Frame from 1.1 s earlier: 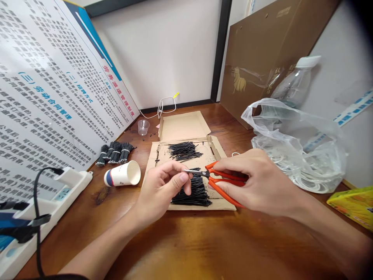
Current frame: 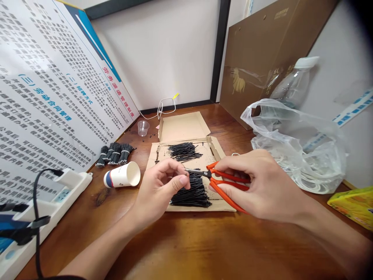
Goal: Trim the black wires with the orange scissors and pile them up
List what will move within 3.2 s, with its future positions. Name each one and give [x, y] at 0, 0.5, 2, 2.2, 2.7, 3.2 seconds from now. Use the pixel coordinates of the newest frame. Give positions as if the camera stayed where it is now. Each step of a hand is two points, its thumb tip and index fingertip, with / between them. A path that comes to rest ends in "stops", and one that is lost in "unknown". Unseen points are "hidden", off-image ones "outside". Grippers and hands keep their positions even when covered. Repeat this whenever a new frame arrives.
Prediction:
orange-handled scissors: [215, 178] [213, 178] [214, 178] [213, 180] [213, 179] [220, 148]
short black wire: [186, 171] [187, 171] [185, 173] [184, 174] [184, 174] [184, 161]
left hand: [191, 174]/[184, 177] [191, 174]/[184, 176] [191, 175]/[179, 178] [191, 176]/[179, 179] [192, 176]/[178, 178] [181, 163]/[180, 166]
right hand: [218, 182]/[215, 185] [218, 178]/[215, 184] [215, 182]/[217, 188] [214, 180]/[213, 186] [213, 181]/[214, 187] [215, 151]/[223, 160]

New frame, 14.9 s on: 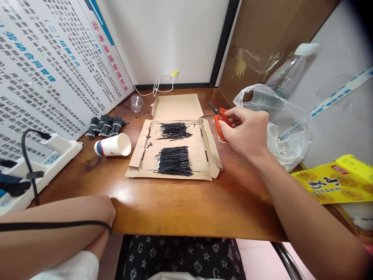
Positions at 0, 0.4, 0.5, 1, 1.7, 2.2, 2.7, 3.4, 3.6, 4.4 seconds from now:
orange-handled scissors: [220, 118] [217, 120] [217, 120] [204, 130] [202, 133] [202, 133] [202, 136] [198, 141] [197, 140] [199, 138]
short black wire: hidden hidden hidden hidden hidden hidden [175, 144] [175, 138] [174, 138] [169, 138]
right hand: [219, 121]/[220, 125] [217, 123]/[217, 126] [216, 124]/[216, 127] [205, 133]/[203, 132] [202, 134]/[199, 132] [204, 134]/[200, 132] [196, 139]/[201, 141] [192, 142]/[199, 147] [191, 141]/[201, 148] [194, 140]/[202, 145]

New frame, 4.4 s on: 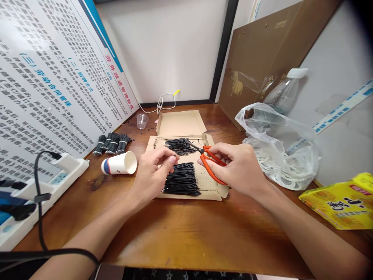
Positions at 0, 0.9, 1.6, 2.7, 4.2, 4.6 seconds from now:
orange-handled scissors: [207, 156] [206, 158] [202, 161] [200, 165] stops
right hand: [202, 158]/[211, 163] [201, 159]/[210, 165] [201, 163]/[204, 166] [199, 165]/[199, 168] [201, 164]/[203, 171] [201, 164]/[204, 171]

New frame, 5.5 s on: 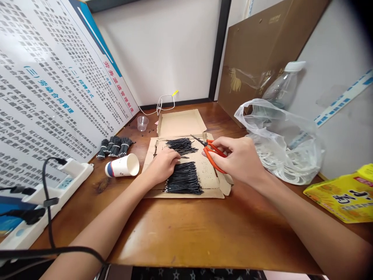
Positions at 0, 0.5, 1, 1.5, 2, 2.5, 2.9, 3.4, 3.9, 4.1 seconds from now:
orange-handled scissors: [210, 149] [210, 148] [210, 149] [210, 148] [211, 148] [211, 148] [209, 155] [206, 161] [208, 156] [210, 152]
short black wire: [182, 157] [185, 150] [186, 152] hidden hidden hidden hidden hidden hidden hidden
left hand: [175, 159]/[180, 163] [180, 156]/[184, 154] [179, 154]/[183, 158] [187, 157]/[191, 154] [187, 162]/[188, 166] [182, 163]/[184, 168] [180, 157]/[182, 159] [184, 154]/[185, 158] [182, 154]/[184, 157] [178, 154]/[179, 157]
right hand: [207, 149]/[214, 156] [208, 150]/[213, 154] [208, 150]/[214, 155] [208, 150]/[214, 154] [208, 149]/[215, 154] [209, 149]/[216, 154] [204, 158]/[210, 161] [207, 161]/[215, 171] [206, 157]/[215, 167] [207, 153]/[214, 161]

